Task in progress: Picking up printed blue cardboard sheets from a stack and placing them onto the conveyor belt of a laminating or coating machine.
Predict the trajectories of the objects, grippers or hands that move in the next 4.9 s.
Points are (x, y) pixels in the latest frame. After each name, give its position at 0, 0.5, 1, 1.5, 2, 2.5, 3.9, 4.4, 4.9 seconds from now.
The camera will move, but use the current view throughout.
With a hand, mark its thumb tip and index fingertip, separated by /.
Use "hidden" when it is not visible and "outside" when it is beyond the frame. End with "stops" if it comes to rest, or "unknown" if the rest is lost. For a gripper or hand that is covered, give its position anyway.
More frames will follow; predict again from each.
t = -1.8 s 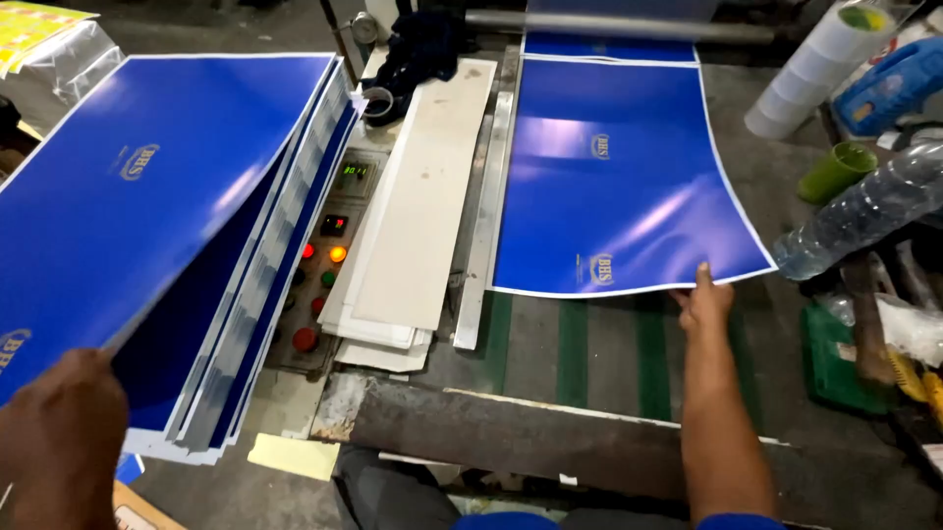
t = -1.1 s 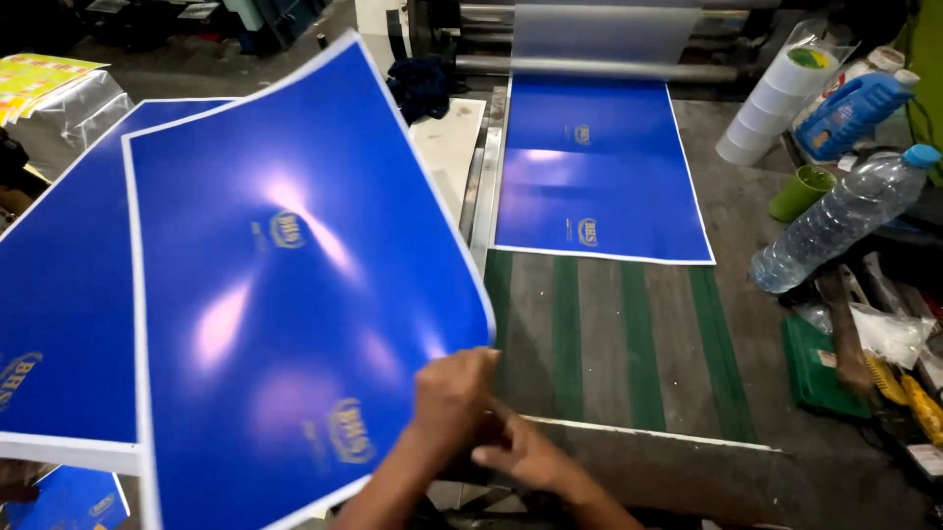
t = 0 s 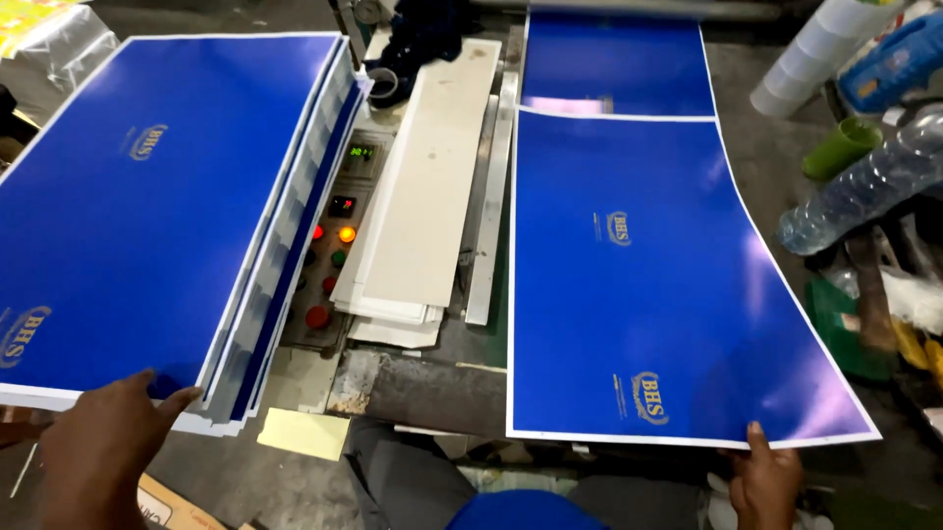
blue printed cardboard sheet: (651, 268) (635, 241) (603, 174) (603, 174) (603, 174) (603, 174) (603, 174) (603, 174) hidden
blue printed cardboard sheet: (147, 191) (150, 185) (92, 163) (331, 261) (499, 280) (567, 302) (639, 216) (625, 70) (625, 70)
blue printed cardboard sheet: hidden (57, 276) (57, 276) (57, 276) (57, 276) (83, 308) (319, 254) (35, 345) (279, 310)
left hand: (194, 396)/(151, 402) (162, 361)/(144, 378) (62, 347)/(67, 360) (530, 372)/(524, 362) (265, 317)/(254, 318) (141, 338)/(113, 359) (397, 342)/(388, 350) (424, 358)/(417, 346) (524, 386)/(509, 353)
right hand: (752, 427)/(759, 413) (700, 380)/(702, 372) (678, 354)/(683, 343) (494, 418)/(489, 387) (649, 397)/(648, 390) (739, 442)/(732, 416) (704, 351)/(705, 341) (614, 336)/(626, 319) (516, 388)/(516, 386)

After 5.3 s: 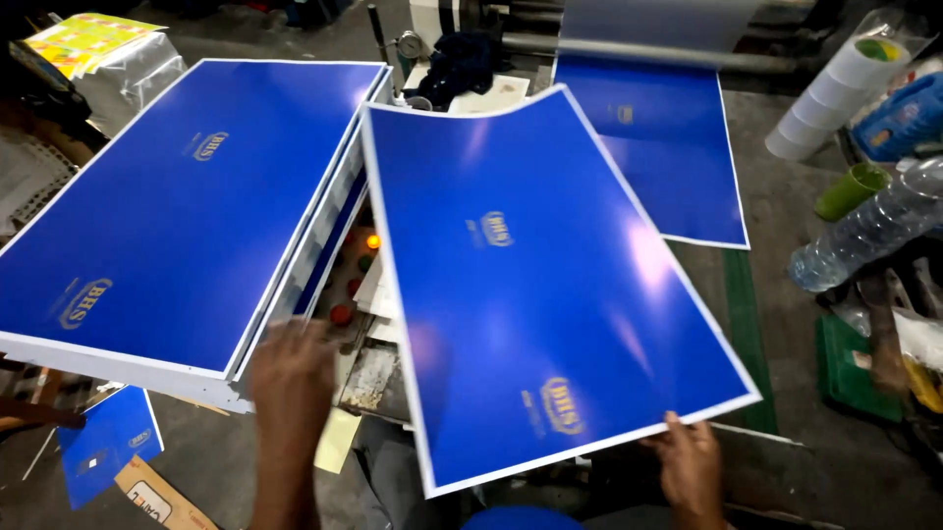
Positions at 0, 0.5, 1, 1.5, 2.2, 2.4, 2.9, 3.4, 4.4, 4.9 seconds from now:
blue printed cardboard sheet: (530, 287) (672, 307) (671, 300) (655, 261) (658, 92) stops
blue printed cardboard sheet: (184, 199) (184, 199) (218, 183) (239, 202) (397, 276) (452, 302) (570, 292) (644, 299) (663, 258) (660, 99)
blue printed cardboard sheet: hidden hidden hidden hidden (165, 207) (165, 207) (165, 207) (194, 190) (296, 242) (330, 252)
left hand: (341, 347)/(320, 334) (245, 367)/(222, 368) (174, 317)/(156, 325) (300, 317)/(290, 328) (581, 396)/(568, 390) (580, 418)/(562, 397) (248, 347)/(203, 349) (174, 309)/(161, 335) (422, 352)/(411, 350) (477, 372)/(468, 358)
right hand: (669, 416)/(667, 408) (783, 484)/(786, 469) (771, 491)/(774, 480) (725, 419)/(728, 410) (550, 441)/(549, 415) (587, 430)/(589, 429) (715, 428)/(713, 414) (821, 493)/(820, 473) (753, 459)/(754, 452) (685, 441)/(688, 423)

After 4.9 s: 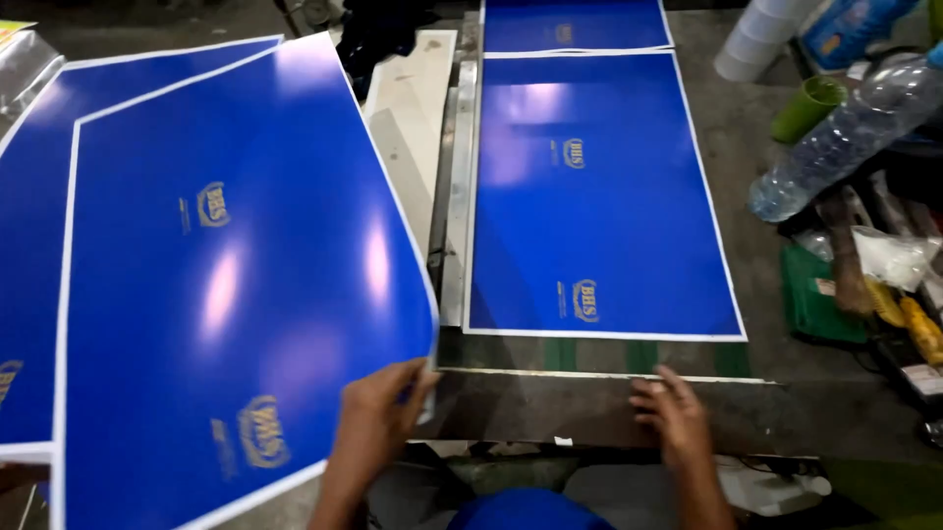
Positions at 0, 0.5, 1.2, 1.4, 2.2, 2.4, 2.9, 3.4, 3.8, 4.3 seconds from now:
blue printed cardboard sheet: (236, 280) (372, 301) (550, 269) (589, 267) (634, 269) (625, 270) (610, 244) (555, 160) (515, 94) (515, 94)
blue printed cardboard sheet: (32, 250) (32, 250) (32, 250) (32, 250) (110, 198) (86, 203) (113, 249) (88, 233) (4, 196) (116, 296)
left hand: (431, 373)/(421, 360) (565, 389)/(546, 359) (178, 403)/(113, 431) (194, 409)/(148, 442) (87, 404)/(64, 416) (117, 378)/(89, 402) (227, 361)/(206, 396) (224, 378)/(218, 383) (103, 369)/(115, 384) (465, 357)/(449, 338)
right hand: (659, 388)/(660, 368) (538, 417)/(534, 418) (707, 375)/(706, 366) (743, 386)/(742, 379) (778, 428)/(778, 417) (772, 429)/(779, 409) (755, 400)/(754, 386) (675, 296)/(675, 285) (662, 254)/(660, 247) (457, 414)/(446, 376)

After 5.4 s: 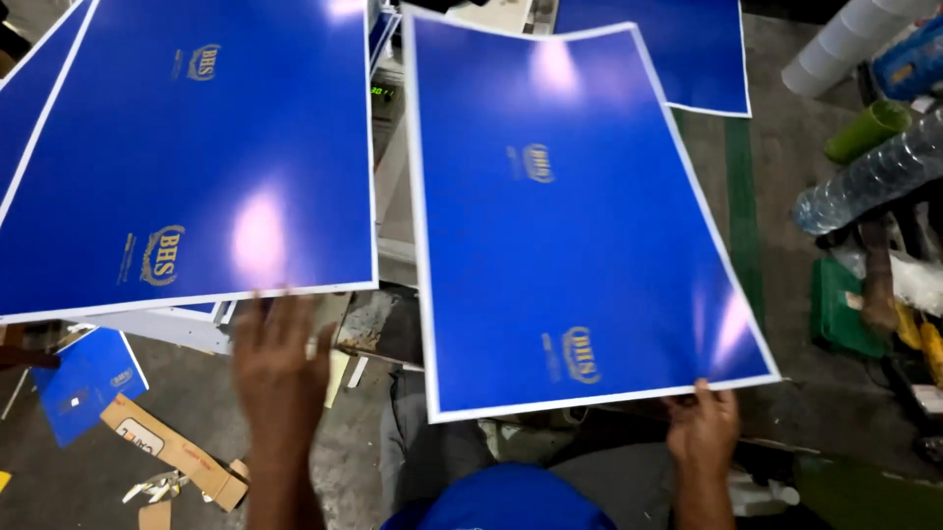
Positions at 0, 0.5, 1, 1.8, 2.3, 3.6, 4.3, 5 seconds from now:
blue printed cardboard sheet: (567, 221) (657, 243) (660, 175) (687, 77) (687, 77) (687, 77) (687, 77) hidden
blue printed cardboard sheet: (199, 155) (212, 150) (196, 146) (213, 128) (380, 226) (692, 220) (667, 14) (667, 14)
blue printed cardboard sheet: hidden hidden hidden (414, 179) (414, 179) (278, 147) (268, 159) (480, 230)
left hand: (334, 329)/(304, 290) (302, 304)/(279, 275) (268, 272)/(265, 270) (335, 276)/(319, 267) (528, 379)/(523, 340) (305, 288)/(305, 266) (357, 309)/(351, 287) (479, 346)/(474, 314)
right hand: (698, 379)/(702, 368) (743, 408)/(748, 399) (729, 308)/(724, 304) (623, 332)/(621, 312) (538, 341)/(525, 335) (745, 418)/(757, 403) (682, 332)/(694, 323) (609, 349)/(608, 344)

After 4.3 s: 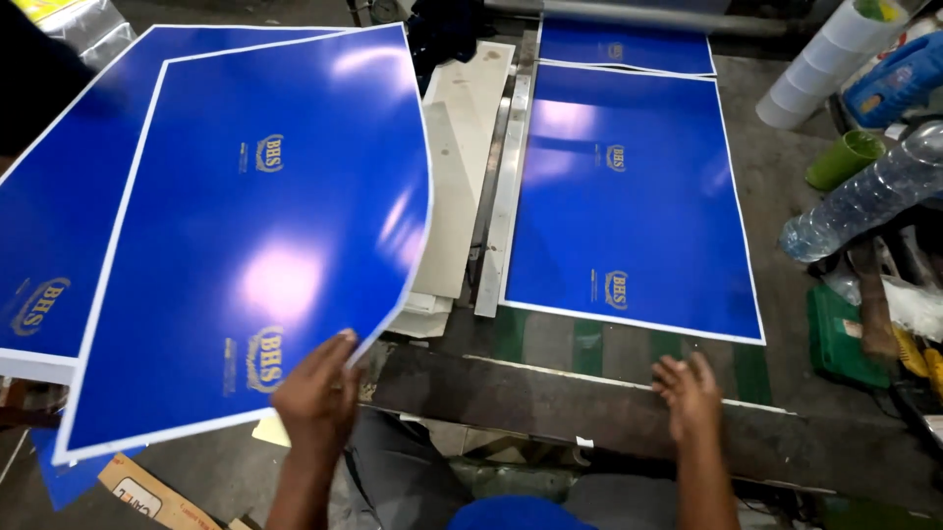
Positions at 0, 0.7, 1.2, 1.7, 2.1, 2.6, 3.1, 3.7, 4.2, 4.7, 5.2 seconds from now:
blue printed cardboard sheet: (265, 228) (476, 271) (597, 269) (677, 284) (661, 286) (638, 235) (632, 43) stops
blue printed cardboard sheet: (66, 199) (66, 199) (66, 199) (168, 164) (246, 202) (240, 207) (330, 235) (420, 291) (470, 304) (585, 272) (613, 249)
left hand: (355, 355)/(348, 334) (477, 387)/(470, 356) (220, 356)/(159, 350) (115, 340)/(111, 352) (337, 337)/(326, 351) (350, 338)/(341, 347) (477, 372)/(469, 363) (535, 437)/(525, 398) (427, 360)/(415, 337) (284, 342)/(232, 326) (243, 337)/(221, 332)
right hand: (682, 363)/(694, 352) (610, 383)/(609, 378) (722, 418)/(726, 393) (793, 463)/(802, 443) (776, 467)/(777, 452) (717, 388)/(724, 377) (618, 404)/(611, 389) (582, 407)/(576, 377) (619, 405)/(626, 386) (748, 412)/(757, 396) (752, 416)/(749, 399)

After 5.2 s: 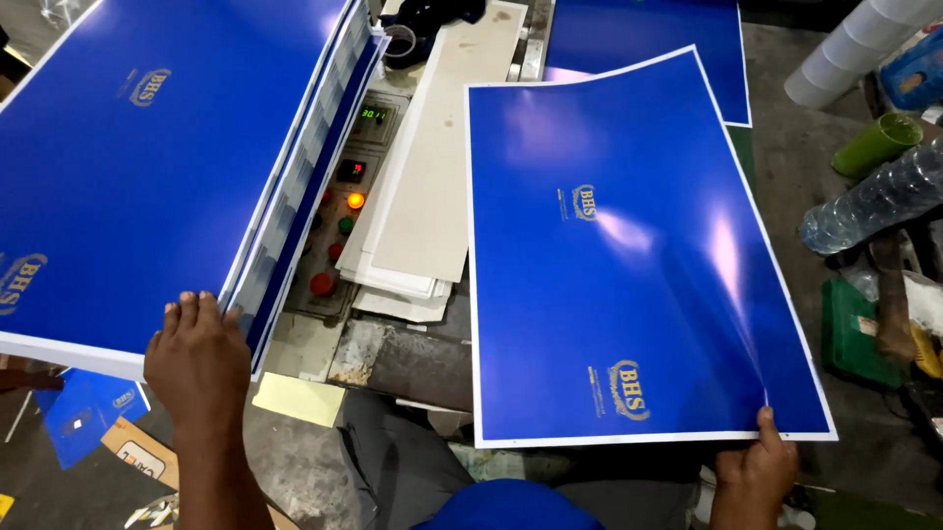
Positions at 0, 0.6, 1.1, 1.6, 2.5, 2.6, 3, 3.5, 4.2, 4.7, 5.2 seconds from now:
blue printed cardboard sheet: (619, 250) (684, 260) (679, 170) (781, 120) (781, 120) (781, 120) (781, 120) (781, 120) (781, 120) (781, 120) hidden
blue printed cardboard sheet: (133, 155) (133, 155) (159, 131) (117, 146) (443, 282) (487, 279) (655, 301) (706, 324) (652, 199) (676, 166) (676, 166)
blue printed cardboard sheet: hidden hidden hidden hidden (109, 185) (109, 185) (109, 185) (109, 185) (103, 185) (58, 201) (170, 318)
left hand: (226, 310)/(203, 304) (224, 326)/(168, 319) (160, 313)/(141, 325) (216, 285)/(210, 305) (405, 342)/(399, 317) (326, 329)/(320, 312) (237, 329)/(183, 324) (193, 335)/(166, 338) (112, 320)/(106, 346) (149, 271)/(131, 280) (452, 366)/(451, 356)
right hand: (749, 415)/(747, 397) (805, 443)/(821, 427) (750, 302)/(758, 298) (668, 322)/(683, 310) (589, 391)/(590, 383) (624, 400)/(625, 390) (747, 443)/(753, 427) (772, 476)/(784, 461) (704, 308)/(692, 302) (632, 388)/(631, 366) (495, 399)/(492, 362)

